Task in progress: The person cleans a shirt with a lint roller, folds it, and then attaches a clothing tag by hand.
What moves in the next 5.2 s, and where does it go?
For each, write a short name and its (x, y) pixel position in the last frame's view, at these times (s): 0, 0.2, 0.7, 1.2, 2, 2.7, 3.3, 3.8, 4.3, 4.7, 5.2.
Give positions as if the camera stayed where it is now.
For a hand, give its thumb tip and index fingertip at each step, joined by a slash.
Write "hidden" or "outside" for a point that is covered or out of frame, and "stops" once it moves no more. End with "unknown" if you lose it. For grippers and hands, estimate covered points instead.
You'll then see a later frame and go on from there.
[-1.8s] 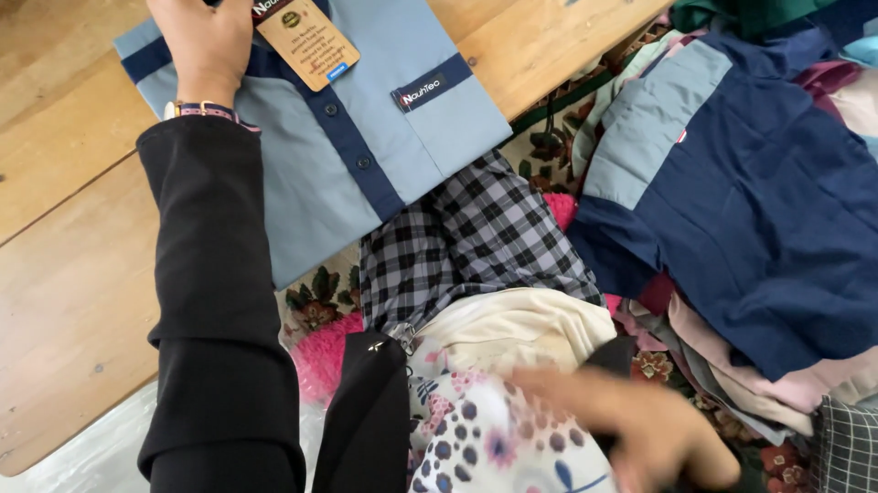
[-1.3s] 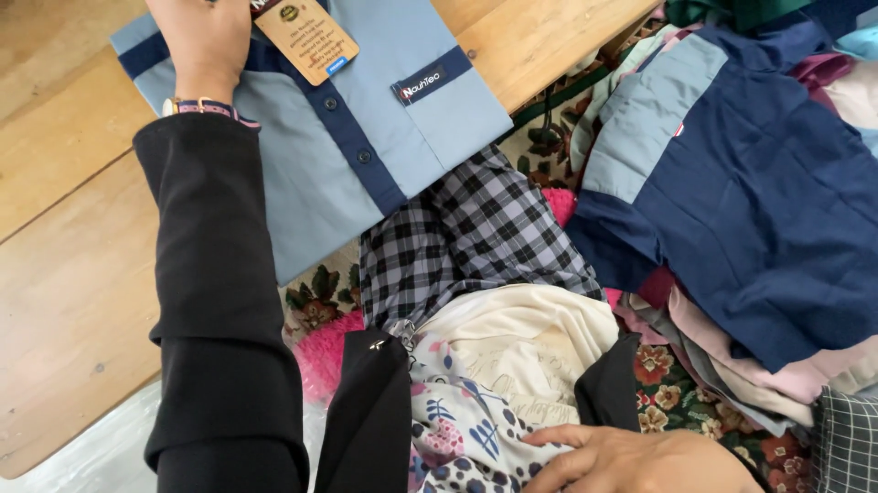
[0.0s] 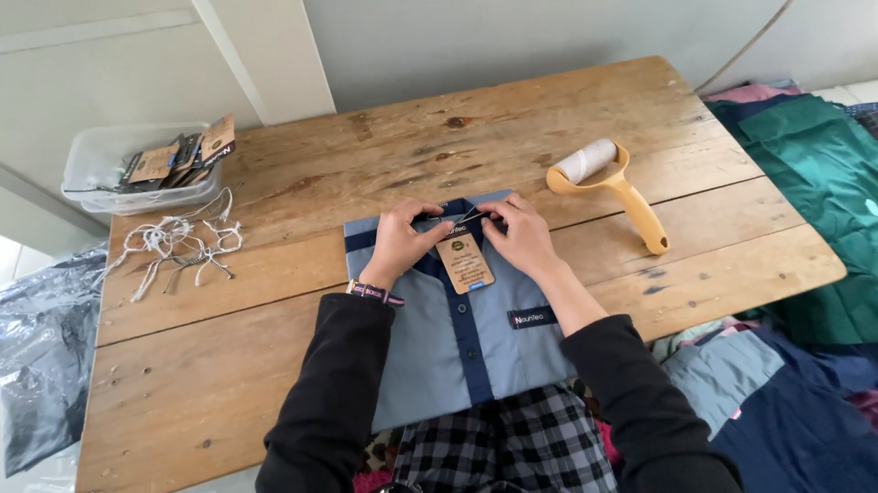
brown cardboard hang tag: (464, 259) (467, 260) (458, 255) (452, 247) (459, 244) (459, 242) (456, 244) (457, 245) (453, 249) stops
thin wooden pick: (471, 216) (469, 226) hidden hidden hidden hidden hidden hidden (496, 180) (493, 180) hidden
left hand: (449, 223)/(443, 211) (452, 226)/(444, 220) (439, 212)/(438, 213) (426, 203)/(431, 197) (442, 209)/(442, 202) (436, 204)/(433, 199) (434, 203)/(434, 200) (430, 209)/(424, 181) (430, 212)/(430, 208) (438, 211)/(433, 211) (436, 210)/(437, 212)
right hand: (483, 222)/(478, 210) (483, 222)/(482, 213) (476, 215)/(478, 210) (444, 199)/(441, 195) (437, 200)/(437, 194) (446, 197)/(441, 191) (441, 205)/(438, 196) (442, 203)/(433, 199) (445, 211)/(442, 212) (442, 208)/(441, 211) (445, 207)/(446, 206)

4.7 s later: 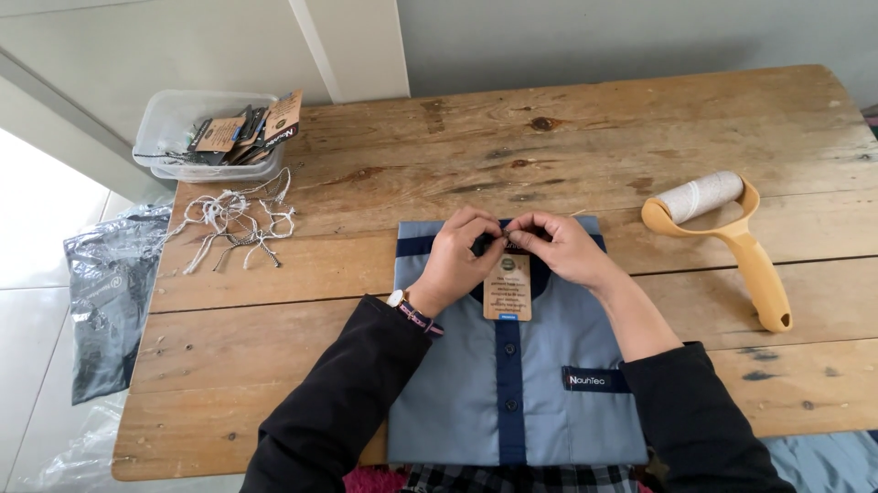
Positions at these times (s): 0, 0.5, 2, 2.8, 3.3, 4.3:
left hand: (502, 238)/(497, 239) (501, 238)/(501, 241) (500, 237)/(496, 231) (492, 241)/(492, 234) (497, 233)/(497, 238) (489, 249)/(485, 254)

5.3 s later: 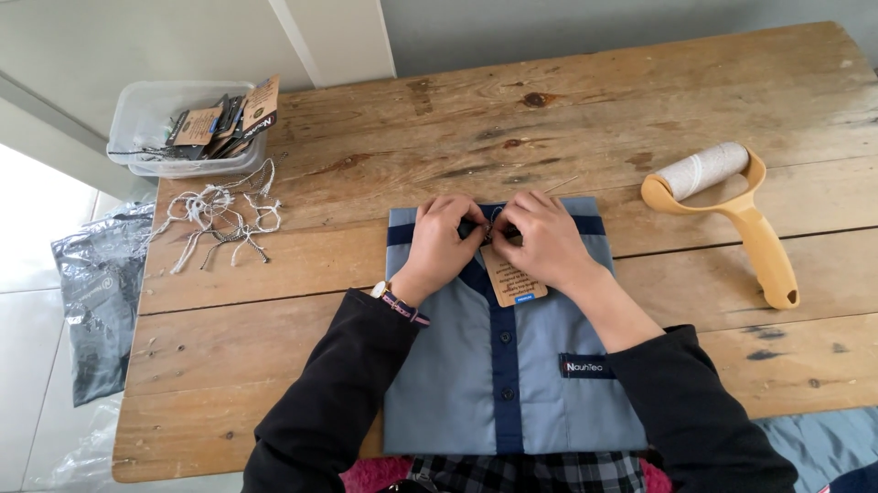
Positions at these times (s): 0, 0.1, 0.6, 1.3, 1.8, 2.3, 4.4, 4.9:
folded blue shirt with navy trim: (506, 329) (506, 329) (507, 330) (507, 334) (507, 314) (527, 279) (524, 295) (524, 295)
brown cardboard hang tag: (513, 273) (513, 272) (513, 269) (521, 233) stops
clear plastic bag with white sticker: hidden hidden hidden hidden hidden outside outside (518, 169)
thin wooden pick: (561, 185) hidden hidden hidden hidden hidden hidden (318, 254)
left hand: (481, 227)/(479, 225) (481, 228)/(479, 225) (481, 227)/(479, 227) (479, 236)/(465, 183) (493, 293)/(458, 215) (494, 280)/(443, 203) outside (471, 321)/(459, 319)
right hand: (490, 233)/(502, 232) (488, 242)/(502, 240) (500, 222)/(493, 213) (529, 208)/(526, 191) (564, 186)/(575, 179) (580, 161)/(613, 156) unknown

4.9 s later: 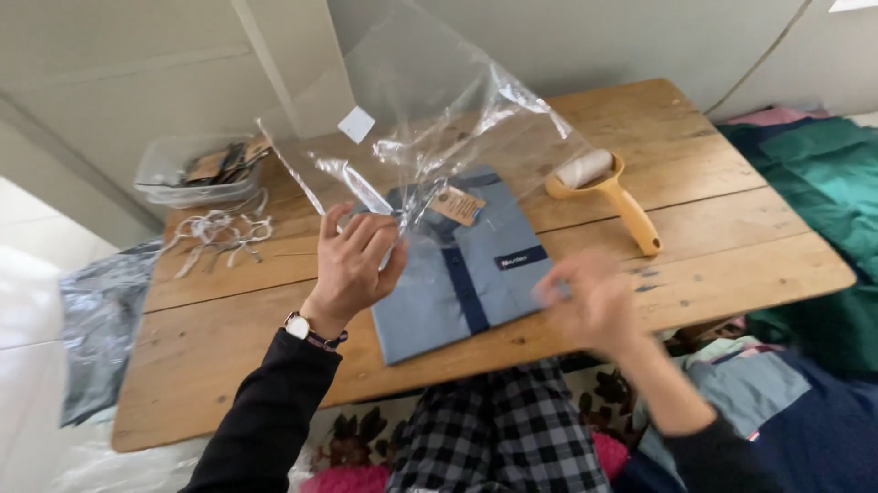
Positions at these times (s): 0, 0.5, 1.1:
yellow lint roller: (605, 192) (631, 167) (584, 138)
clear plastic bag with white sticker: (418, 130) (425, 178) (407, 153)
left hand: (403, 239)/(396, 241) (384, 239)/(388, 237) (370, 239)/(372, 232)
right hand: (531, 301)/(542, 285) (636, 208)/(630, 187) (416, 219)/(435, 183)

